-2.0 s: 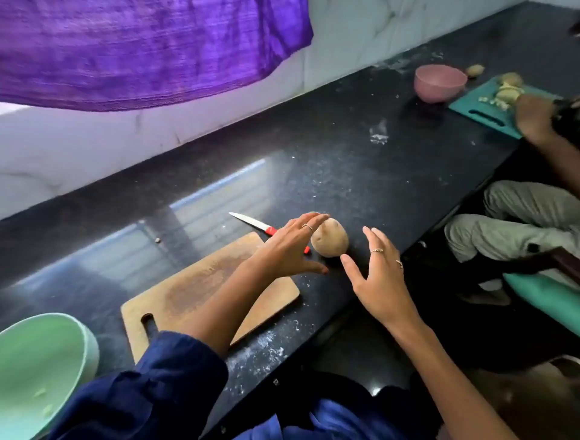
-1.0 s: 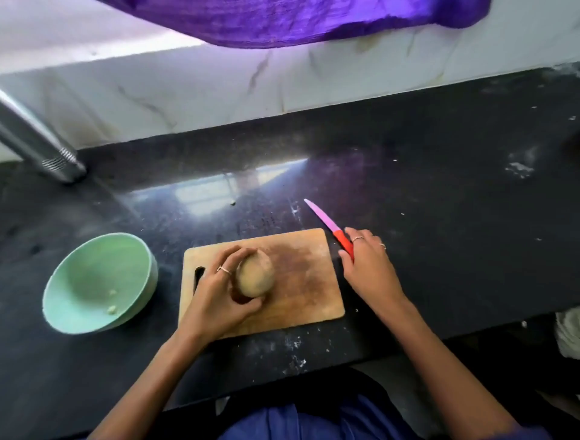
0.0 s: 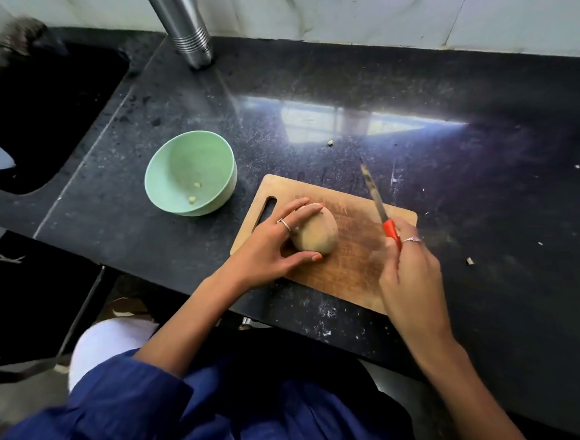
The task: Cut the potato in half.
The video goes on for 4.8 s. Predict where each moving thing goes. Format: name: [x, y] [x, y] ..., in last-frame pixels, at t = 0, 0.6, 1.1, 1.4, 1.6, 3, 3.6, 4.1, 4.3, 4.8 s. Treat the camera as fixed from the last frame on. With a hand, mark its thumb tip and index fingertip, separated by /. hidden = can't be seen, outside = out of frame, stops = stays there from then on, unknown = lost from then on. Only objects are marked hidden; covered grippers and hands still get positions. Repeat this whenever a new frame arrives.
red-handled knife: [385, 220] [336, 246] [314, 237] [314, 233] [315, 225] [306, 259] [308, 258] [306, 268] [309, 268] [311, 256]
left hand: [321, 256]/[320, 203] [319, 254]/[314, 202] [312, 257]/[315, 198] [311, 253]/[317, 200] [310, 254]/[317, 199] [313, 264]/[316, 205] [309, 256]/[314, 204] [309, 256]/[316, 202] [307, 257]/[316, 204] [310, 253]/[316, 204]
right hand: [389, 239]/[383, 217] [337, 273]/[340, 222] [309, 276]/[322, 232] [313, 289]/[323, 238] [314, 281]/[322, 233] [317, 258]/[309, 284] [318, 251]/[313, 280] [312, 265]/[308, 293] [312, 263]/[310, 290] [315, 250]/[318, 276]

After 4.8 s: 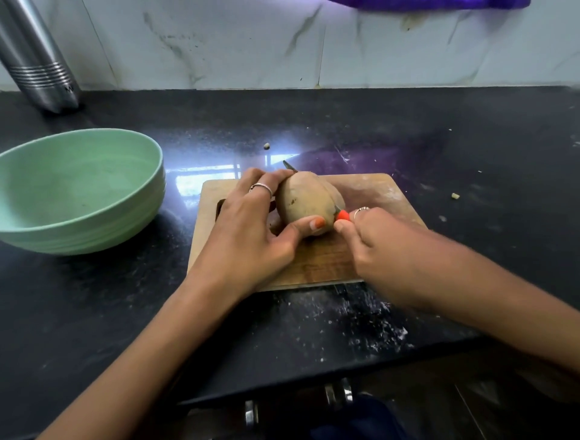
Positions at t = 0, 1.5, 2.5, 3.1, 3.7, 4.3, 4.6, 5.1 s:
brown potato: [308, 202] [309, 196] [318, 192] [296, 178] [289, 198] [310, 210] [287, 215] [292, 229]
red-handled knife: [337, 211] [338, 217] [343, 214] [322, 213] [338, 230] [366, 218] [375, 225] [363, 236]
potato half: hidden hidden hidden [332, 184] [346, 189] stops
left hand: [326, 220]/[299, 170] [341, 211]/[298, 172] [338, 201]/[296, 167] [304, 168]/[289, 171] [306, 213]/[299, 179] [346, 248]/[316, 181] [297, 256]/[308, 187] [315, 269]/[292, 198]
right hand: [328, 217]/[352, 245] [334, 232]/[356, 251] [347, 223]/[362, 240] [327, 230]/[326, 238] [359, 248]/[349, 249] [374, 231]/[373, 244] [377, 232]/[375, 248] [363, 233]/[339, 199]

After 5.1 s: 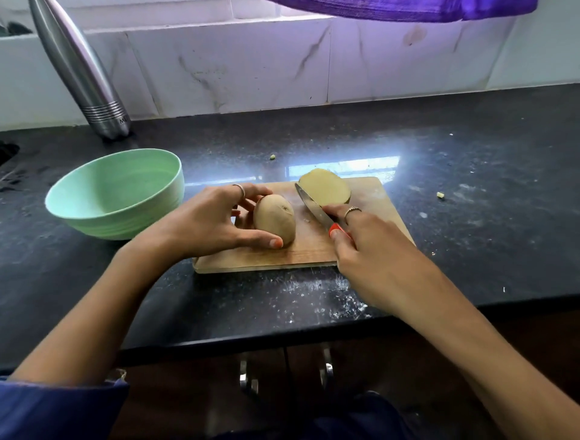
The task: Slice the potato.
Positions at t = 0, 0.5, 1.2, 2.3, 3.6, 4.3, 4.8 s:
brown potato: [275, 220] [275, 219] [274, 220] [275, 219] [277, 205] [275, 214] [274, 209]
red-handled knife: [330, 224] [311, 222] [306, 227] [307, 235] [292, 191] [293, 200] [295, 209]
left hand: [286, 248]/[280, 197] [287, 245]/[285, 192] [287, 242]/[279, 193] [288, 241]/[277, 193] [297, 218]/[272, 192] [288, 234]/[267, 196] [290, 233]/[266, 193]
right hand: [327, 221]/[312, 195] [313, 220]/[293, 206] [303, 229]/[289, 216] [349, 264]/[305, 204] [294, 223]/[282, 192] [295, 215]/[281, 194] [296, 217]/[286, 197]

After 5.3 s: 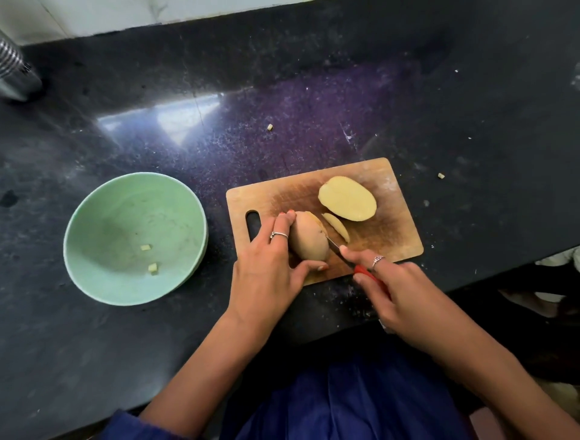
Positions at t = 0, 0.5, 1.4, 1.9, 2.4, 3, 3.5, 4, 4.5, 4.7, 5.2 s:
red-handled knife: [346, 259] [338, 257] [346, 271] [339, 260] [361, 271] [353, 280] [343, 266] [348, 260] [341, 251] [339, 251] [335, 255]
left hand: [328, 260]/[291, 208] [324, 261]/[290, 210] [326, 259]/[290, 211] [328, 259]/[293, 212] [331, 259]/[294, 207] [328, 259]/[294, 203] [320, 262]/[290, 207] [317, 267]/[296, 205] [324, 263]/[288, 206] [320, 256]/[287, 207] [320, 258]/[288, 208]
right hand: [352, 272]/[332, 244] [336, 269]/[320, 239] [349, 287]/[331, 256] [354, 315]/[340, 251] [376, 302]/[367, 249] [359, 285]/[355, 285] [344, 275]/[348, 271] [351, 263]/[350, 257] [348, 254]/[339, 268] [344, 254]/[337, 271] [339, 259]/[331, 268]

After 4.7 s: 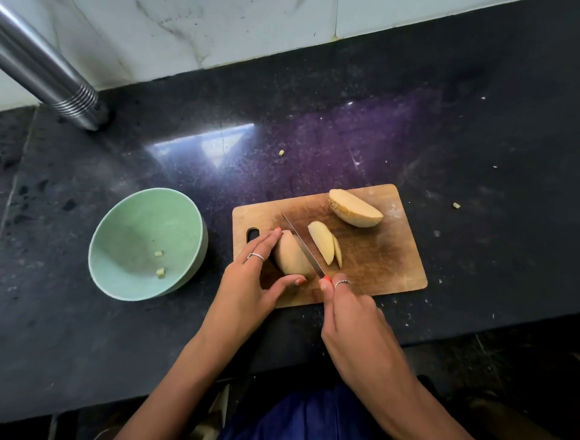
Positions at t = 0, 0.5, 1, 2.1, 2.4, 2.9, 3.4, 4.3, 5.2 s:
brown potato: [293, 254] [292, 255] [292, 256] [292, 252] [292, 253] [291, 259] [292, 259] [295, 256] [293, 268]
red-handled knife: [322, 273] [317, 277] [319, 274] [308, 263] [320, 278] [321, 276] [320, 277] [319, 272] [343, 294]
left hand: [305, 277]/[282, 227] [304, 279]/[282, 227] [310, 279]/[282, 226] [306, 278]/[277, 232] [305, 277]/[278, 229] [308, 276]/[277, 224] [306, 271]/[280, 219] [308, 264]/[278, 215] [309, 276]/[284, 229]
right hand: [323, 276]/[319, 294] [316, 281]/[315, 290] [315, 275]/[313, 286] [305, 272]/[309, 275] [314, 289]/[318, 289] [315, 299]/[317, 284] [312, 292]/[321, 290] [316, 276]/[322, 270] [344, 302]/[351, 293]

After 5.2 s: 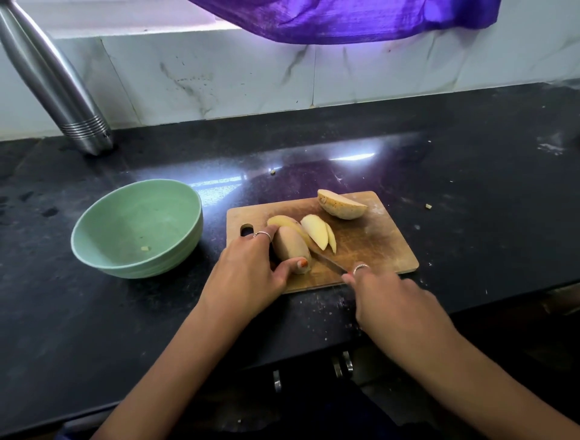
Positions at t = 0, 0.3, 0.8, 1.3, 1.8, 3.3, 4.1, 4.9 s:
brown potato: [291, 247] [290, 250] [289, 250] [284, 254] [288, 255] [283, 256] stops
red-handled knife: [342, 270] [347, 248] [337, 235] [348, 266] [361, 267] [314, 265] [303, 261] [310, 277]
left hand: [308, 248]/[281, 212] [308, 250]/[282, 209] [313, 265]/[282, 212] [304, 276]/[282, 221] [285, 257]/[301, 233] [301, 283]/[271, 226] stops
right hand: [344, 273]/[349, 274] [349, 246]/[357, 262] [339, 232]/[347, 256] [350, 263]/[360, 294] [363, 269]/[364, 302] [315, 260]/[327, 296] [301, 270]/[309, 292] [307, 291]/[317, 296]

